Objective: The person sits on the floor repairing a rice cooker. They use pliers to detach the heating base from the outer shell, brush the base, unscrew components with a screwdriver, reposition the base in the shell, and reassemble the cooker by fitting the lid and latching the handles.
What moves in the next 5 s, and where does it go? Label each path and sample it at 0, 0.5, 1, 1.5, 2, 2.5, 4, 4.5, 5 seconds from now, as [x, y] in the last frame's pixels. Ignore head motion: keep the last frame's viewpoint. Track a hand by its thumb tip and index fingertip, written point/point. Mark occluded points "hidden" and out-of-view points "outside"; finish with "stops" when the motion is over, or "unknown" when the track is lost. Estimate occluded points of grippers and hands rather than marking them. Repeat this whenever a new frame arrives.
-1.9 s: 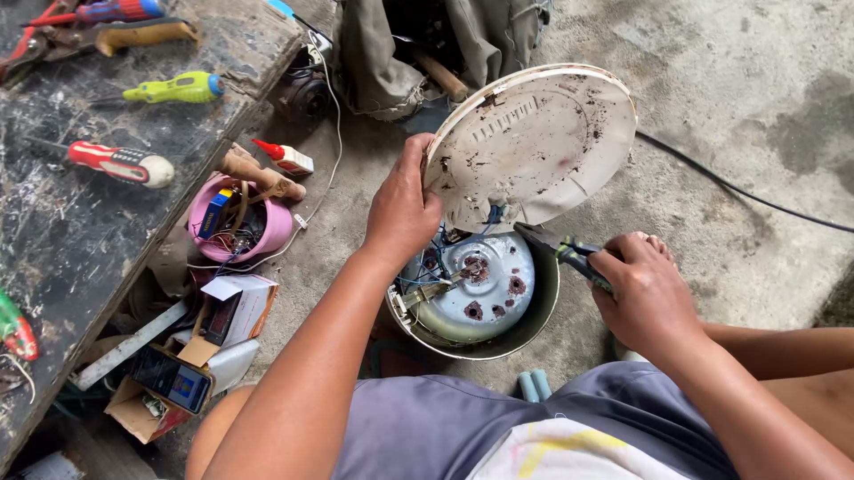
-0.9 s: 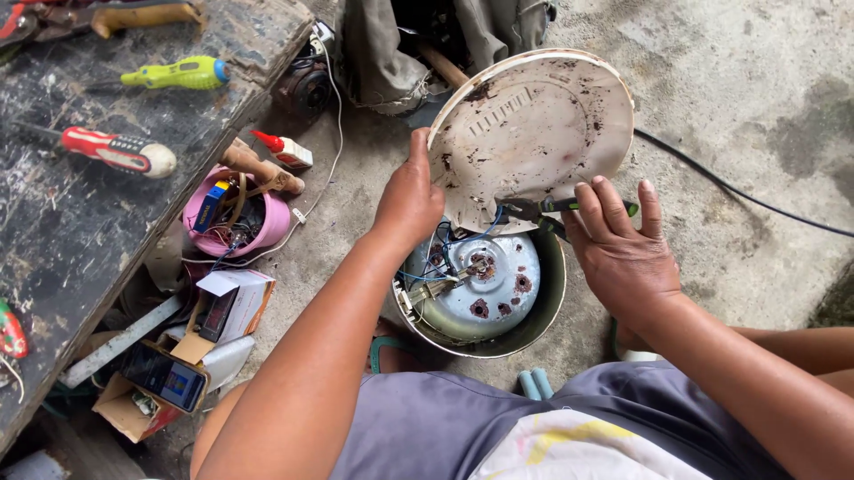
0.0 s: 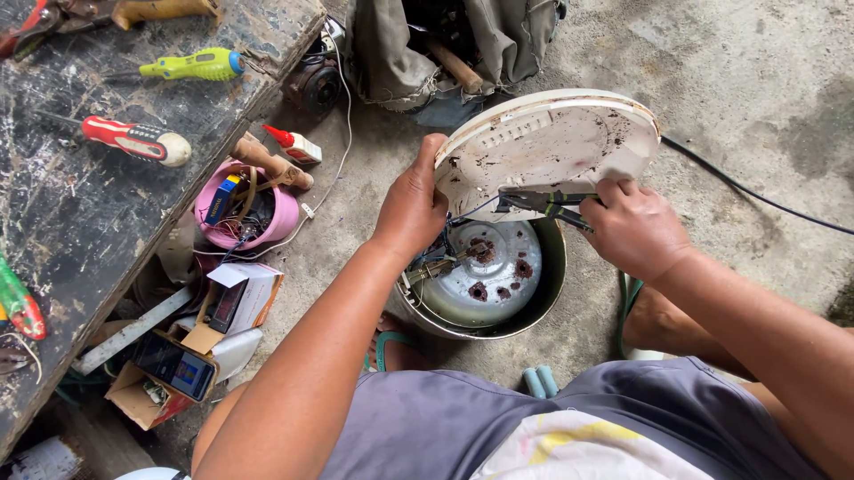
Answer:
white round plastic base cover: [547, 152] [542, 147] [549, 171] [552, 220] [544, 227] [548, 225] [523, 130] [506, 119] [496, 113]
black and green pliers: [550, 204] [549, 204] [552, 249] [568, 274] [560, 288] [568, 280] [546, 267] [568, 172] [544, 171]
left hand: [433, 194]/[441, 140] [435, 195]/[440, 139] [432, 209]/[442, 150] [445, 212]/[459, 180] [442, 220]/[461, 183] [443, 225]/[463, 188] [435, 184]/[442, 156] [435, 178]/[428, 146] [449, 164]/[435, 135]
right hand: [584, 233]/[593, 215] [600, 227]/[600, 218] [555, 278]/[565, 300] [562, 273]/[554, 281] [563, 269]/[561, 284] [565, 253]/[551, 265] [576, 304]/[569, 281] [621, 189]/[606, 162] [606, 181]/[595, 156]

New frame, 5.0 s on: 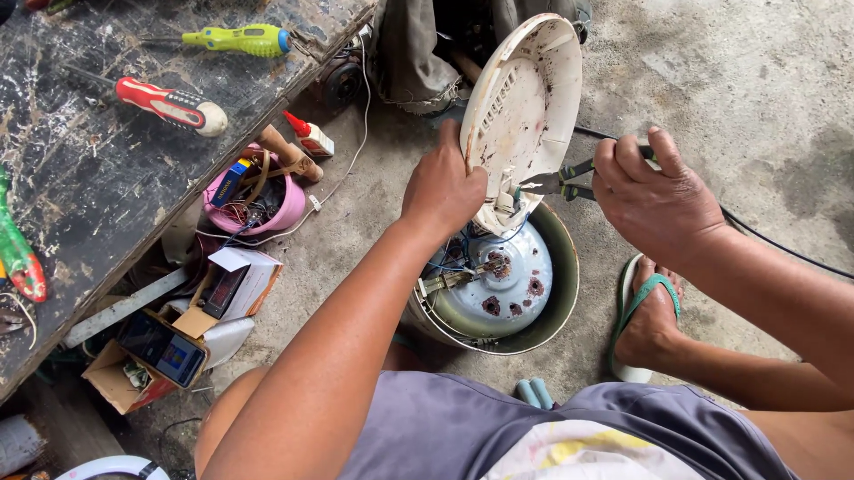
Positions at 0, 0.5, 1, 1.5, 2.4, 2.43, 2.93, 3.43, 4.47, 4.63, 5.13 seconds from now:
white round plastic base cover: [522, 120] [519, 125] [499, 134] [480, 127] [455, 92] [457, 95] [446, 127] [475, 108] [730, 8] outside outside
black and green pliers: [564, 180] [557, 187] [548, 200] [567, 210] [593, 266] [592, 267] [572, 301] [576, 275] stops
left hand: [471, 166]/[459, 136] [469, 183]/[459, 146] [442, 184]/[436, 148] [422, 170]/[414, 140] [365, 104]/[386, 103] [365, 104]/[386, 104] [371, 112]/[392, 116] [330, 116]/[373, 113] unknown
right hand: [623, 195]/[614, 170] [610, 199]/[609, 187] [561, 223]/[582, 217] [567, 237]/[581, 228] [577, 267]/[574, 262] [575, 267]/[571, 263] [574, 271]/[578, 261] [639, 113]/[585, 116] [721, 67]/[723, 64] [707, 57]/[709, 54] [661, 42]/[654, 53]

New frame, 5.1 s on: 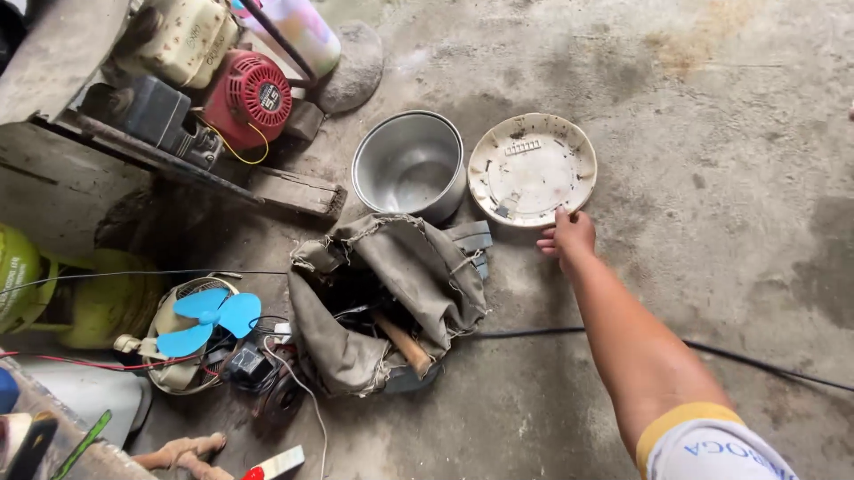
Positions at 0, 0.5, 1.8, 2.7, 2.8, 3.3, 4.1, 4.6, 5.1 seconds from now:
white round plastic base cover: [532, 169] [504, 198] stops
pale green rice cooker body: outside outside outside outside outside [437, 479] [469, 452] outside [463, 402]
right hand: [559, 214]/[561, 217] [547, 355]/[556, 336] outside/[507, 468] outside outside outside [523, 407]/[527, 415] [512, 363]/[516, 354] outside

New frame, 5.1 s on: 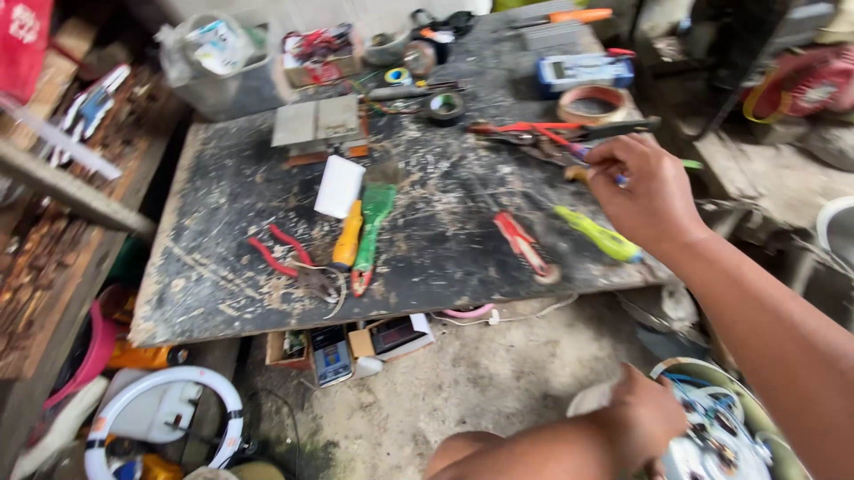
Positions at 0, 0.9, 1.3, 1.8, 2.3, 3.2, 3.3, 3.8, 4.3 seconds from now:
pale green rice cooker body: [714, 429] [691, 445] outside outside outside outside outside outside outside
green paintbrush with red tip: [374, 220] [431, 191] outside outside outside [843, 448] [837, 445] outside outside
left hand: [637, 450]/[649, 413] [639, 465]/[634, 369] outside/[655, 434] outside outside outside outside outside outside
right hand: [595, 175]/[593, 163] [490, 191]/[473, 160] outside outside outside outside outside outside outside

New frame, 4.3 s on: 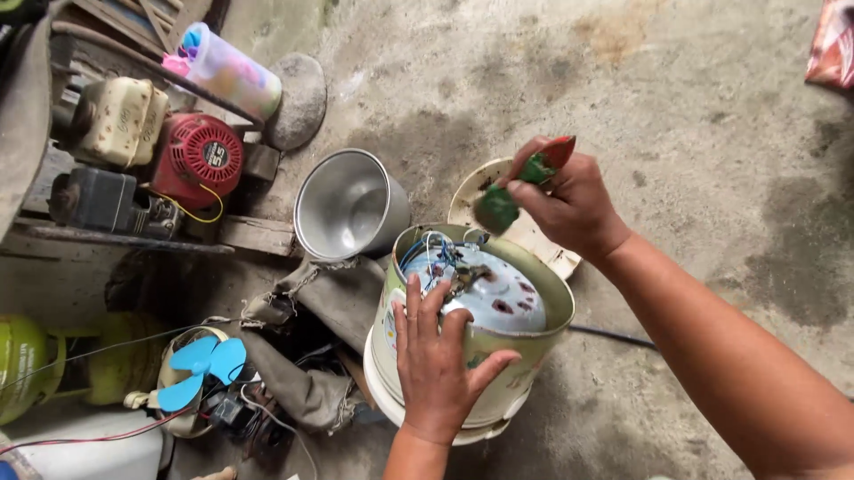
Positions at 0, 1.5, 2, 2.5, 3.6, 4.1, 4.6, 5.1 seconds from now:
pale green rice cooker body: [474, 320] [465, 323] [464, 321] [454, 318] [448, 326] [463, 334] [474, 323] [481, 311]
green paintbrush with red tip: [520, 184] [452, 175] [505, 190] [537, 203] [513, 238] [436, 218] [452, 208] [463, 189]
left hand: [519, 362]/[465, 324] [501, 362]/[441, 324] [485, 370]/[428, 332] [465, 374]/[405, 342] [464, 381]/[405, 350] [481, 398]/[425, 363] [503, 364]/[452, 323] [499, 366]/[448, 323]
right hand: [509, 198]/[506, 197] [441, 182]/[446, 178] [503, 181]/[505, 176] [532, 213]/[535, 214] [510, 227]/[518, 230] [436, 217]/[443, 216] [449, 198]/[460, 196] [444, 205]/[459, 202]

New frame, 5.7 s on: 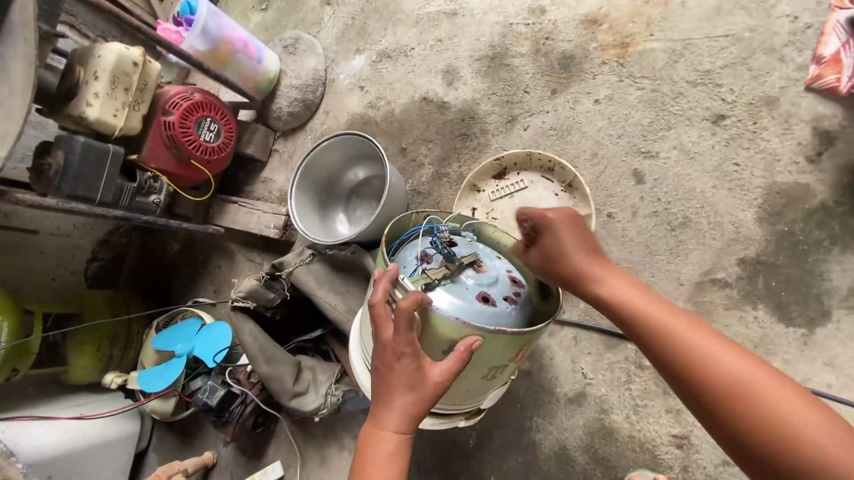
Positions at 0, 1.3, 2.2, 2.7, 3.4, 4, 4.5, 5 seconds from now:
pale green rice cooker body: [462, 309] [461, 313] [462, 312] [450, 322] [470, 402] outside outside outside
green paintbrush with red tip: hidden [520, 236] [464, 217] [555, 180] [625, 438] outside outside outside
left hand: [480, 337]/[426, 297] [474, 325]/[421, 288] [474, 329]/[424, 292] [449, 379]/[397, 355] [430, 477]/[387, 428] outside outside outside
right hand: [520, 242]/[537, 242] [521, 223]/[530, 226] [473, 177]/[485, 179] [542, 174]/[556, 173] [631, 432]/[634, 431] outside outside outside

